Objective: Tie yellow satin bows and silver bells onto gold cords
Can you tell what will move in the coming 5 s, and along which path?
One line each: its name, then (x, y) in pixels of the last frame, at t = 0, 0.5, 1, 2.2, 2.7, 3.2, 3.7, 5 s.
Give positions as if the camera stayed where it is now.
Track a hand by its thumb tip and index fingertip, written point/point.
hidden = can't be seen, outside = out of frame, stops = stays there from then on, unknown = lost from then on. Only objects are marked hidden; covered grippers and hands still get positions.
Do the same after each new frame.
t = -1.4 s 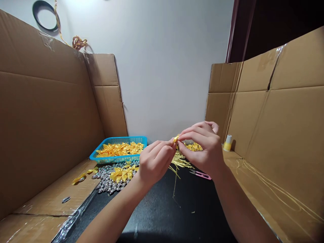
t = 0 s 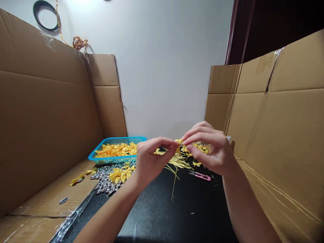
yellow satin bow with silver bell and gold loop: (178, 143) (180, 147) (185, 150) (184, 150) (185, 150) (182, 148) (179, 141) (173, 139)
thin gold cord with needle: (175, 179) (177, 183) (180, 183) (177, 183) (181, 183) (183, 183) (177, 179) (193, 164)
left hand: (177, 146)/(178, 147) (179, 149)/(181, 151) (182, 154)/(184, 158) (181, 154)/(183, 158) (180, 155)/(182, 157) (179, 154)/(181, 158) (174, 146)/(175, 148) (171, 142)/(166, 140)
right hand: (188, 145)/(185, 149) (184, 145)/(183, 150) (187, 145)/(187, 150) (187, 148)/(186, 148) (186, 148)/(186, 146) (185, 150)/(184, 146) (186, 145)/(185, 149) (186, 146)/(195, 155)

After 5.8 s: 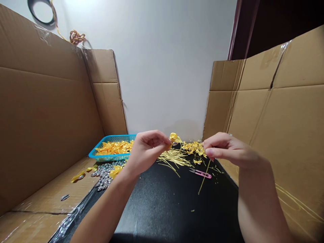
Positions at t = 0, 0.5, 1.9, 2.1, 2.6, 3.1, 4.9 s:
yellow satin bow with silver bell and gold loop: (175, 138) (177, 141) (188, 157) (188, 159) (180, 152) (169, 144) (172, 148)
thin gold cord with needle: (208, 166) (207, 166) (220, 173) (221, 174) (220, 167) (203, 144) (250, 151)
left hand: (171, 144)/(170, 146) (174, 145)/(177, 142) (185, 157)/(190, 155) (185, 157)/(191, 156) (181, 152)/(182, 152) (168, 146)/(169, 144) (169, 150)/(171, 147)
right hand: (204, 152)/(217, 161) (196, 157)/(207, 164) (221, 176)/(225, 183) (222, 178)/(229, 188) (215, 164)/(231, 175) (205, 146)/(217, 154) unknown

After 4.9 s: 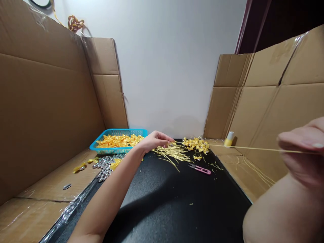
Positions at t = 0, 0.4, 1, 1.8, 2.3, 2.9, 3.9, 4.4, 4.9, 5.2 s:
yellow satin bow with silver bell and gold loop: (173, 143) (176, 141) (180, 174) (182, 174) (181, 171) (182, 170) (182, 172) (179, 188) (177, 206) (177, 204)
thin gold cord with needle: (253, 148) (211, 169) (188, 185) (185, 189) (186, 188) (187, 186) (187, 187) (185, 191) (183, 195) (185, 195)
left hand: (169, 145)/(172, 142) (175, 141)/(179, 139) (181, 171)/(186, 174) (181, 175)/(182, 172) (179, 175)/(179, 176) (182, 178)/(180, 172) (181, 182)/(183, 175) (176, 192)/(178, 195) (174, 209)/(174, 211) (173, 216)/(175, 208)

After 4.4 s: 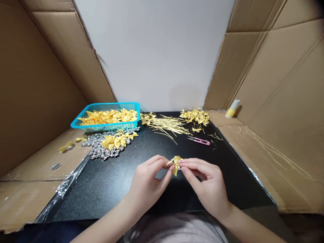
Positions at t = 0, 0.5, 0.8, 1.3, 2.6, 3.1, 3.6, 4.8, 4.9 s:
yellow satin bow with silver bell and gold loop: (176, 164) (174, 179) stops
left hand: (172, 168)/(174, 170) (170, 181)/(171, 183) (170, 188)/(172, 181) (170, 181)/(172, 182) (169, 182)/(171, 182) (169, 178)/(170, 183) (171, 180)/(173, 183) (171, 181)/(170, 184) (170, 180)/(170, 184)
right hand: (183, 169)/(177, 168) (181, 178)/(176, 180) (182, 180)/(177, 181) (181, 183)/(175, 184) (182, 184)/(177, 183) stops

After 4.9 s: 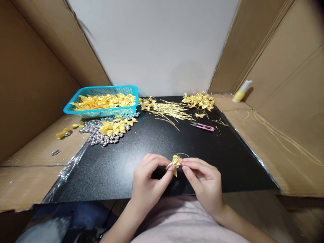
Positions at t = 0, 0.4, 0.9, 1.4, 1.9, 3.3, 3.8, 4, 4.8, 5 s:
yellow satin bow with silver bell and gold loop: (175, 163) (175, 163) (175, 163) (175, 165) (177, 168) (179, 165) (180, 165) (179, 166) stops
thin gold cord with needle: (184, 155) (185, 155) (185, 155) (184, 154) (184, 154) (191, 180) (195, 187) (194, 192) (187, 188) (189, 188)
left hand: (172, 166)/(171, 169) (175, 168)/(174, 167) (173, 170)/(175, 170) (161, 162)/(169, 166) (178, 168)/(175, 167) (176, 165)/(174, 165) (177, 164)/(175, 167) (178, 166)/(174, 167) (180, 168)/(176, 165) (178, 166)/(174, 163)
right hand: (184, 168)/(180, 168) (185, 169)/(180, 169) (185, 171)/(180, 170) (186, 170)/(180, 170) (185, 171)/(179, 170) (198, 183)/(196, 186) (208, 188)/(205, 190) (192, 171)/(189, 171) (191, 169)/(187, 172) (193, 167)/(189, 171)

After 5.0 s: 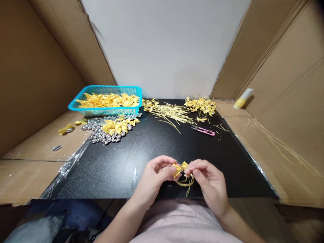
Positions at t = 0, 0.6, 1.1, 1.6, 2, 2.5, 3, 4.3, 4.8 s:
yellow satin bow with silver bell and gold loop: (181, 170) (180, 167) (168, 145) (172, 139) (175, 144) (175, 145) (175, 145) hidden (176, 145)
thin gold cord with needle: (188, 191) (195, 194) (191, 175) stops
finished yellow bow ornament: (201, 119) (201, 119) (201, 119) (201, 119) (201, 118) (200, 121) (202, 131) hidden hidden
left hand: (179, 168)/(175, 165) (178, 165)/(175, 166) (172, 142)/(166, 146) (172, 135)/(167, 137) (172, 141)/(169, 142) stops
right hand: (194, 170)/(190, 173) (201, 165)/(196, 167) (192, 143)/(190, 142) (183, 132)/(182, 130) (198, 108)/(199, 110) (198, 113)/(199, 116) (192, 121)/(200, 129) (186, 157)/(182, 154) unknown

